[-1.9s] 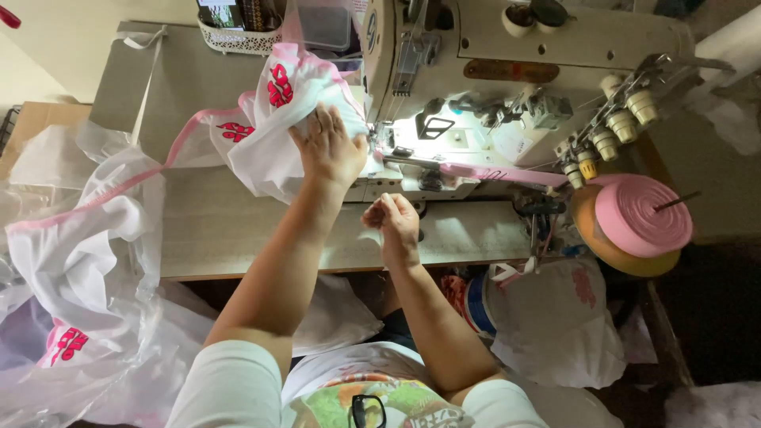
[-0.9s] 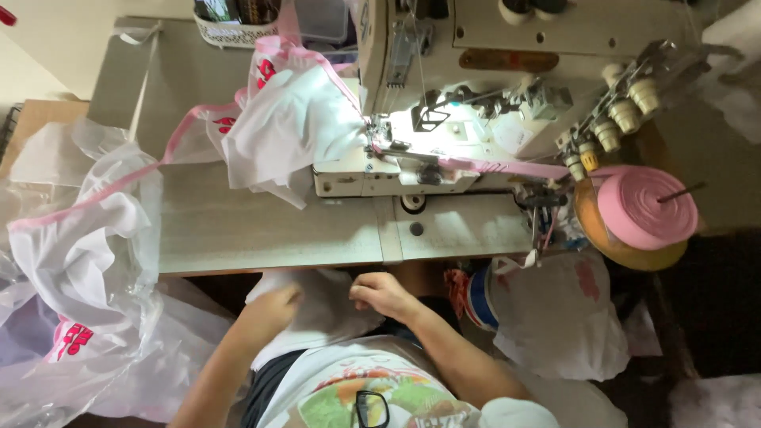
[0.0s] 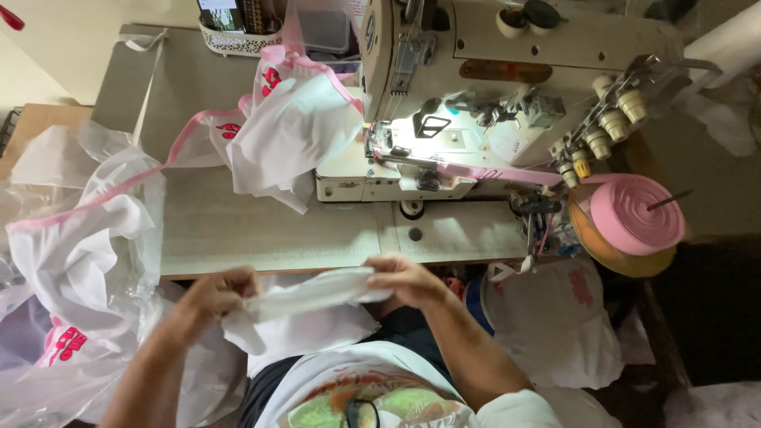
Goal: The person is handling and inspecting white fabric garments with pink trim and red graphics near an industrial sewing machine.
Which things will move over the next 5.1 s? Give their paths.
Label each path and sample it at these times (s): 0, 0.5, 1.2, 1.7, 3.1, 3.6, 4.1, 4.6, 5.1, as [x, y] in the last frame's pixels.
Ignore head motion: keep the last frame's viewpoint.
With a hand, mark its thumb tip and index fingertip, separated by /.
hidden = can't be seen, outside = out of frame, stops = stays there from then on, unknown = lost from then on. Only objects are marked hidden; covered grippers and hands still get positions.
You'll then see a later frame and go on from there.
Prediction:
white garment with pink trim and red print: [303, 303] [297, 219] [286, 222] [288, 215] [301, 187] [302, 180] [305, 178] [325, 165] [304, 139]
left hand: [244, 313]/[247, 298] [347, 192]/[359, 171] [366, 195]/[368, 169] [369, 182]/[371, 157] [359, 172]/[363, 148] [354, 135]/[360, 126] [364, 173]/[364, 149] [344, 241]/[339, 230] [363, 180]/[366, 163]
right hand: [362, 284]/[351, 280] [400, 181]/[389, 188] [351, 223]/[350, 221] [356, 214]/[355, 214] [369, 189]/[368, 193] [354, 201]/[351, 198] [355, 219]/[348, 220] [373, 196]/[370, 201] [360, 187]/[362, 191]

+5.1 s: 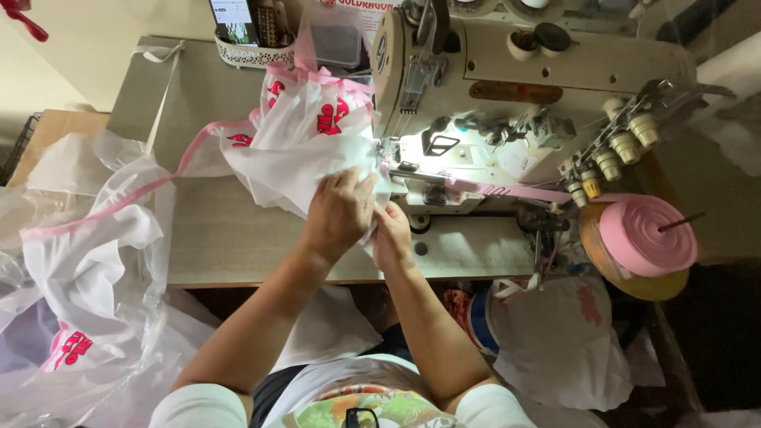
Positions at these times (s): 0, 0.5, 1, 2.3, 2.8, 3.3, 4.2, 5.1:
white garment with pink trim and red print: [315, 160] [307, 142] [296, 138] stops
white garment with pink trim and red print: hidden [312, 323] [312, 323] [290, 244] [320, 231] [332, 232] [301, 209] [327, 205]
left hand: [371, 195]/[375, 177] [368, 156]/[358, 128] [302, 314]/[302, 315] [373, 209]/[377, 183] [358, 159]/[357, 132] [317, 224]/[321, 223] [357, 155]/[351, 130] [362, 166]/[354, 150]
right hand: [368, 201]/[370, 205] [378, 216]/[374, 221] [328, 327]/[326, 329] [361, 230]/[359, 233] [363, 234]/[361, 239] [388, 209]/[387, 210] [367, 221]/[362, 222] [373, 221]/[369, 228]

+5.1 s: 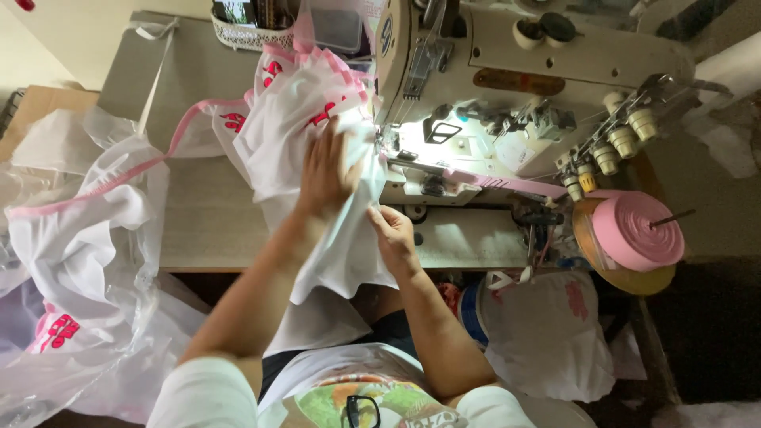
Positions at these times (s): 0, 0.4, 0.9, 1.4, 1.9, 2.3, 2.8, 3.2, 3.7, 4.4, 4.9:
white garment with pink trim and red print: [327, 184] [340, 158] [313, 137] [308, 123] [277, 89] stops
white garment with pink trim and red print: hidden hidden hidden [318, 304] [293, 304] [304, 313] [296, 239] [312, 237] [332, 232] [329, 201] [332, 176]
left hand: [360, 152]/[352, 135] [317, 204]/[316, 178] [373, 168]/[374, 150] [353, 147]/[355, 113] [276, 314]/[278, 319] [247, 322]/[246, 313] [365, 201]/[374, 179] [375, 182]/[381, 158] [346, 194]/[348, 184] [362, 177]/[366, 155] [354, 134]/[339, 103]
right hand: [370, 207]/[365, 215] [386, 195]/[384, 195] [379, 189]/[380, 198] [365, 239]/[365, 247] [297, 337]/[306, 325] [362, 299]/[357, 293] [376, 194]/[370, 199] [374, 196]/[369, 200] [382, 208]/[379, 212] [380, 189]/[377, 196] [368, 206]/[363, 209]

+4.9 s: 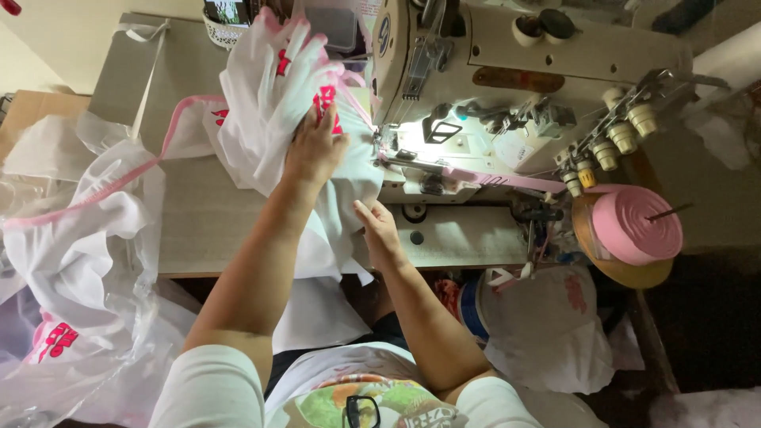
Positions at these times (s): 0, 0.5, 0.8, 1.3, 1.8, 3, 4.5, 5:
white garment with pink trim and red print: [327, 178] [326, 176] [336, 190] [333, 190] [337, 176] [299, 123] [189, 201] [189, 201]
white garment with pink trim and red print: hidden hidden hidden hidden hidden [304, 309] [281, 300] [296, 307]
left hand: [347, 136]/[332, 105] [371, 184]/[377, 158] [364, 158]/[359, 130] [303, 227]/[301, 223] [317, 195]/[325, 192] [275, 97]/[233, 51] [283, 332]/[280, 315] [275, 295]/[272, 298]
right hand: [363, 207]/[359, 210] [362, 211]/[357, 207] [364, 210]/[358, 209] [364, 210]/[364, 218] [382, 202]/[378, 204] [367, 228]/[368, 225] [292, 326]/[295, 320] [345, 294]/[342, 285]

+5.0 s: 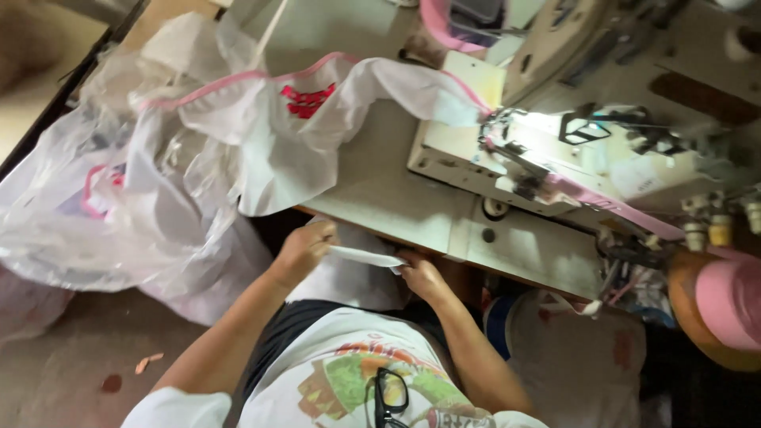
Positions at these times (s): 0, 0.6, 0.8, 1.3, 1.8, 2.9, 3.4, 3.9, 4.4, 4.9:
white garment with pink trim and red print: [351, 264] [343, 260] [348, 280] [351, 267] [379, 182] [408, 189] [409, 199] [386, 182] [386, 182] [387, 163]
left hand: [333, 245]/[329, 248] [335, 275]/[339, 269] [327, 294]/[337, 288] [313, 249]/[322, 259] [460, 187]/[470, 169] [459, 123]/[471, 107] [390, 206]/[396, 208] [468, 168]/[479, 151] [458, 155]/[470, 146] [465, 145]/[473, 120]
right hand: [394, 268]/[393, 258] [376, 276]/[373, 274] [389, 297]/[386, 299] [420, 253]/[419, 258] [493, 159]/[477, 177] [442, 188]/[436, 185] [478, 180]/[475, 184] [463, 170]/[460, 174] [467, 175]/[461, 187] [464, 170]/[460, 183]

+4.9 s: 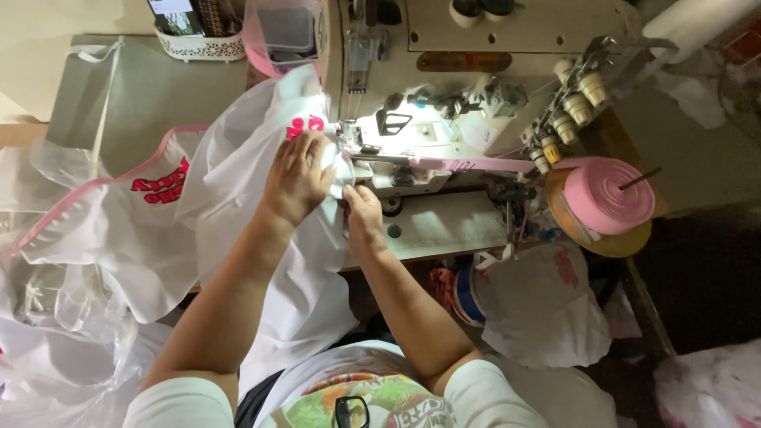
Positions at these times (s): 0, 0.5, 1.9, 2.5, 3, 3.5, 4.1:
white garment with pink trim and red print: [279, 208] [284, 189] [316, 192] [283, 145] [274, 134] [274, 157] [274, 157]
white garment with pink trim and red print: hidden [295, 329] [295, 329] [295, 329] [295, 329] [295, 329] [256, 327]
left hand: [333, 166]/[328, 142] [331, 170]/[342, 157] [296, 266]/[310, 248] [339, 192]/[341, 172] [334, 152]/[319, 125] [241, 365]/[247, 360] [245, 347]/[245, 337]
right hand: [345, 186]/[347, 199] [328, 213]/[327, 210] [363, 209]/[361, 209] [336, 191]/[339, 197] [340, 217]/[338, 223] [319, 309]/[325, 289] [340, 315]/[334, 311]

